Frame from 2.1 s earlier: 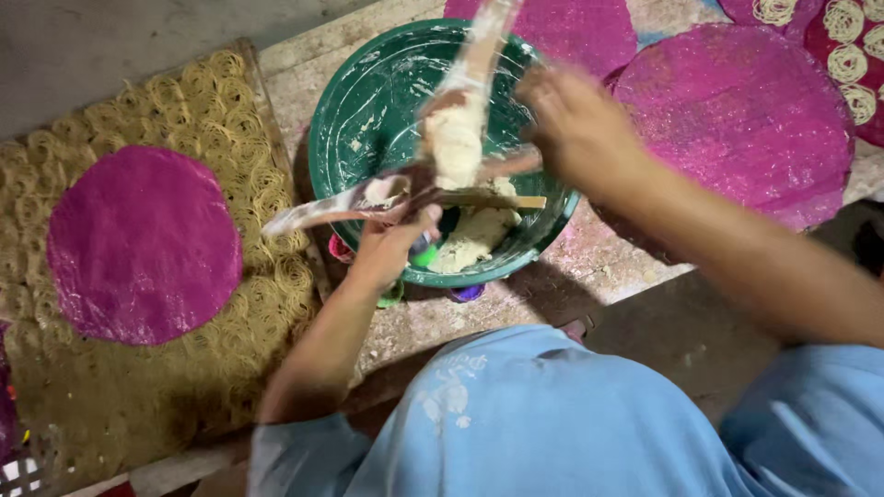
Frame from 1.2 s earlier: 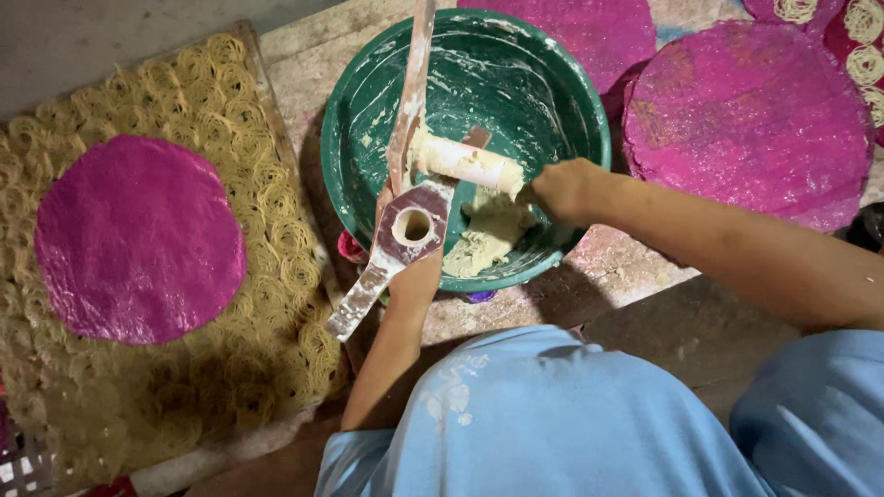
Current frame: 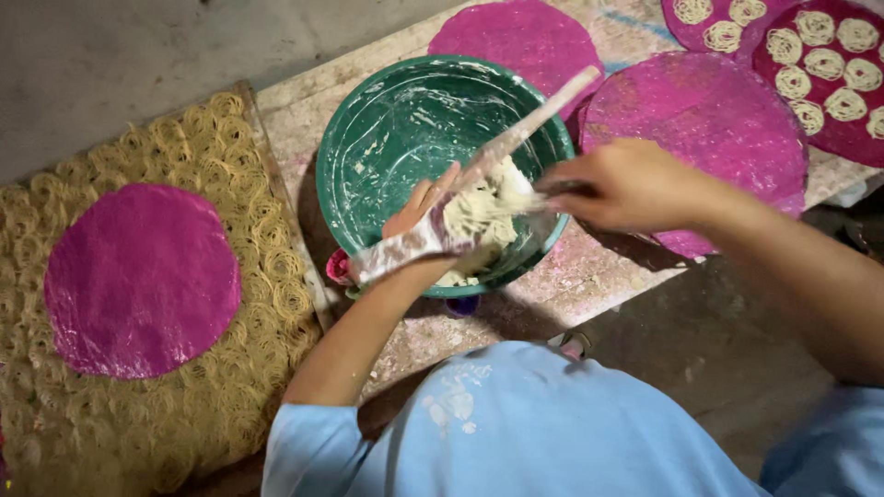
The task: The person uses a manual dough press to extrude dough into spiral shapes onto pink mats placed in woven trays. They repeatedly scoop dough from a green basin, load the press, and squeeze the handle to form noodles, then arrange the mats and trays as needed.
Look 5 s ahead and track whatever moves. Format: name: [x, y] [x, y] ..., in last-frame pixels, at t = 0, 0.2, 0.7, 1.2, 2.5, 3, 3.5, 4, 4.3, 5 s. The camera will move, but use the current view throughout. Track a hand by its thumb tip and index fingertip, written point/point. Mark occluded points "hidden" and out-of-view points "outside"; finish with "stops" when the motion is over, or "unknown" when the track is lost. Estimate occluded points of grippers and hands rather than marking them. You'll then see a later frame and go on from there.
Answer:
wooden dough press with plunger: [449, 221] [457, 213] [423, 177] [428, 166] [413, 168] [347, 121] [665, 226] [774, 178] [753, 183] [813, 181]
flat wooden spatula: [525, 202] [481, 254] [450, 167] [482, 207] [493, 164] [456, 220] [480, 219] stops
round glossy pink mat: [693, 145] [693, 145] [693, 145] [693, 145] [693, 145] [693, 145] [693, 145] [693, 145] [693, 145] [655, 163]
left hand: [481, 250]/[453, 171] [493, 235]/[491, 184] [445, 181]/[409, 136] [451, 171]/[430, 114] [444, 168]/[432, 129] [385, 151]/[380, 145] [637, 270]/[645, 229] [737, 174]/[747, 176] [724, 207]/[714, 181] [570, 217]/[548, 201]
right hand: [551, 209]/[539, 199] [512, 232]/[504, 216] [515, 216]/[484, 170] [509, 231]/[500, 203] [529, 187]/[522, 162] [504, 238]/[490, 212] [874, 186]/[853, 73] [857, 197]/outside [830, 267]/[753, 209] [849, 255]/[768, 223]

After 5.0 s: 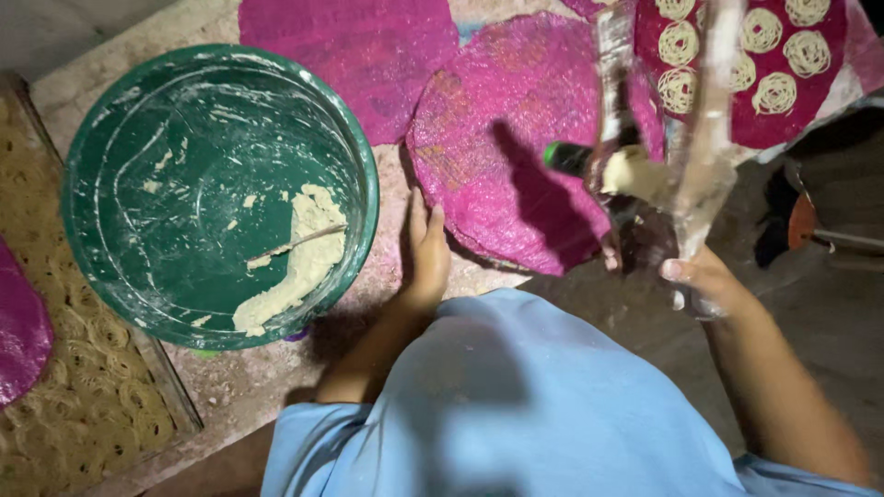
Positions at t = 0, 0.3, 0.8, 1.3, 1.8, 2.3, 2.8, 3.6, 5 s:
wooden dough press with plunger: [656, 179] [569, 241] [563, 184] [559, 172] [568, 156] [590, 147] [634, 168] [628, 167] [637, 127]
left hand: [439, 206]/[421, 185] [428, 126]/[501, 73] [432, 87]/[454, 85] [426, 68]/[453, 73] [438, 62]/[482, 59] [492, 199]/[498, 160] [516, 56]/[550, 71] [512, 65]/[542, 83] [523, 3]/[552, 40]
right hand: [668, 272]/[621, 218] [643, 255]/[590, 292] [627, 209]/[618, 227] [618, 199]/[618, 235] [626, 180]/[615, 212] [649, 186]/[617, 203] [695, 203]/[696, 239] [679, 195]/[689, 232] [682, 155]/[669, 191]

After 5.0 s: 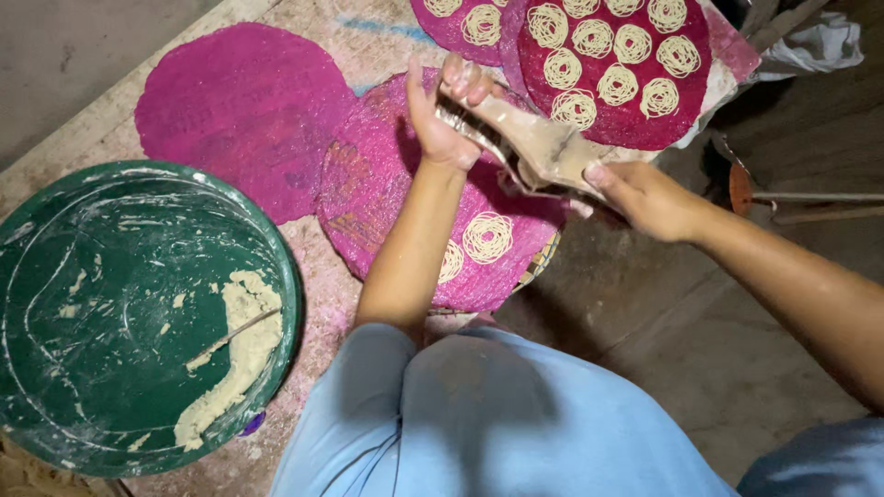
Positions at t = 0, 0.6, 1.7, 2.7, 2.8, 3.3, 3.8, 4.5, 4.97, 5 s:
wooden dough press with plunger: [548, 152] [557, 156] [534, 136] [528, 99] [523, 88] [536, 68] [459, 204] [166, 401] [126, 339] [122, 343]
left hand: [411, 61]/[447, 89] [426, 74]/[456, 96] [397, 45]/[443, 48] [391, 34]/[428, 55] [394, 19]/[426, 34] [456, 75]/[453, 71] [466, 240]/[481, 198] [174, 451]/[217, 415] [176, 358]/[155, 338] [169, 355]/[137, 339]
right hand: [598, 170]/[599, 202] [607, 171]/[615, 195] [589, 148]/[578, 192] [570, 103]/[587, 134] [567, 97]/[575, 114] [580, 89]/[583, 118] [561, 257]/[599, 183] [400, 326]/[380, 319] [262, 287]/[233, 276] [271, 289]/[254, 279]

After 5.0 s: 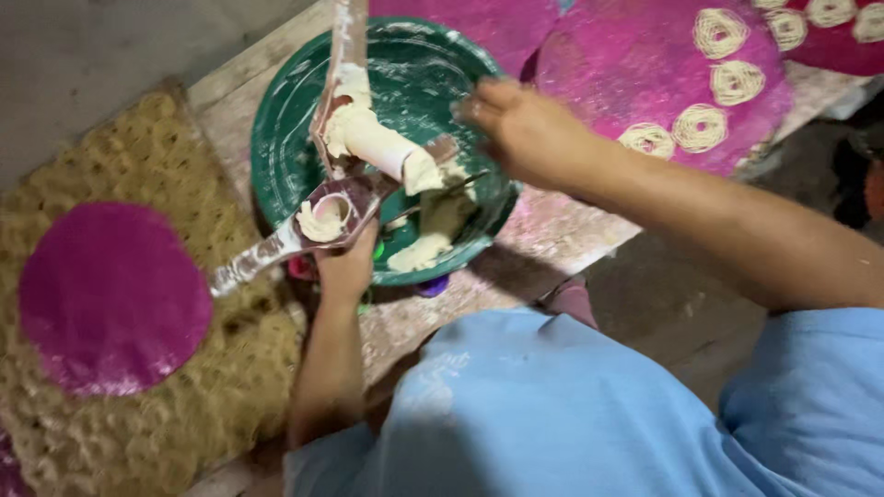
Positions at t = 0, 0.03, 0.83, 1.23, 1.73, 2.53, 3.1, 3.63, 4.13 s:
wooden dough press with plunger: [341, 197] [336, 202] [374, 238] [378, 234] [401, 190] [435, 165] [425, 167] [418, 151] [399, 147]
flat wooden spatula: [439, 196] [439, 196] [472, 179] [476, 232] [490, 164] [445, 183] [442, 183] [432, 173] [438, 155]
left hand: [375, 224]/[362, 202] [368, 221]/[347, 201] [402, 226]/[376, 199] [407, 220]/[377, 191] [432, 183]/[408, 128] [452, 181]/[448, 133] [431, 171]/[422, 134] [435, 167]/[428, 123] [417, 159]/[401, 116]
right hand: [483, 149]/[466, 131] [474, 165]/[462, 153] [509, 186]/[507, 184] [495, 220]/[494, 215] [536, 170]/[515, 159] [475, 186]/[466, 170] [495, 174]/[470, 162] [472, 162]/[453, 149] [507, 159]/[483, 139]

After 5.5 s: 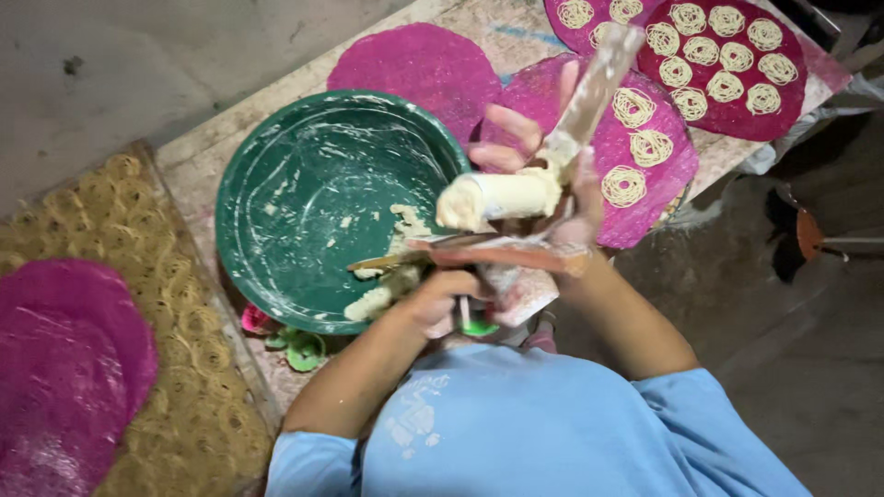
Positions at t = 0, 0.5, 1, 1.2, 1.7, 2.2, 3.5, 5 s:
wooden dough press with plunger: [511, 235] [612, 248] [639, 185] [647, 150] [707, 119] [634, 143] [569, 158] [619, 136]
round glossy pink mat: [591, 152] [591, 152] [591, 152] [591, 152] [591, 152] [568, 163] [579, 157] [579, 157]
left hand: [475, 283]/[496, 272] [594, 274]/[591, 242] [626, 233]/[601, 206] [545, 189]/[513, 149] [441, 208]/[432, 192] [493, 221]/[452, 208] [451, 118]/[470, 109] [506, 83]/[530, 88]
right hand: [583, 161]/[500, 120] [689, 274]/[668, 241] [725, 247]/[642, 192] [701, 234]/[637, 202] [699, 213]/[679, 161] [695, 195]/[628, 182] [631, 165]/[642, 204] [676, 141]/[676, 188]

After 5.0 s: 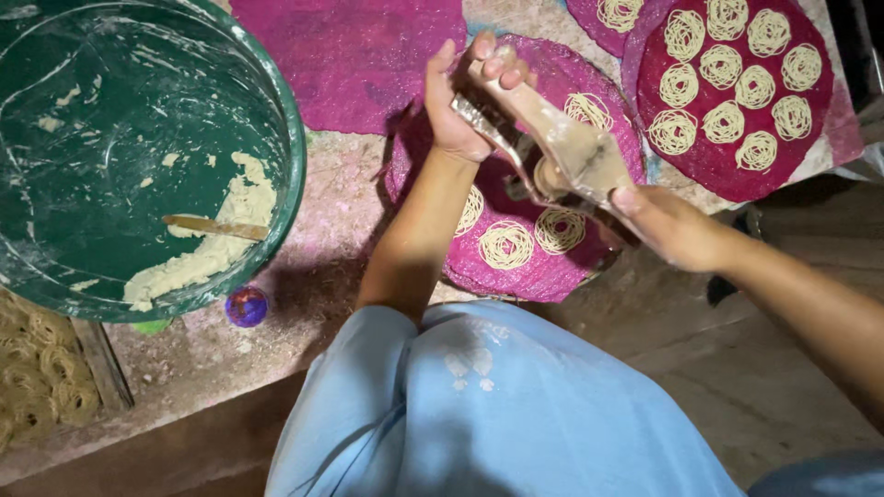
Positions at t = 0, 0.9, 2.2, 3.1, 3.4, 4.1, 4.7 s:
wooden dough press with plunger: [566, 163] [583, 138] [594, 95] [598, 76] [615, 48] [513, 108] [524, 75]
left hand: [449, 48]/[476, 67] [477, 17]/[522, 33] outside/[502, 17] [518, 35]/[548, 79] [512, 53]/[501, 30] [377, 30]/[411, 53] [388, 0]/[418, 18]
right hand: [627, 189]/[613, 235] [636, 169]/[623, 203] [642, 113]/[652, 165] [640, 98]/[638, 132] [654, 81]/[636, 113] [556, 110]/[578, 153] [569, 85]/[585, 82]

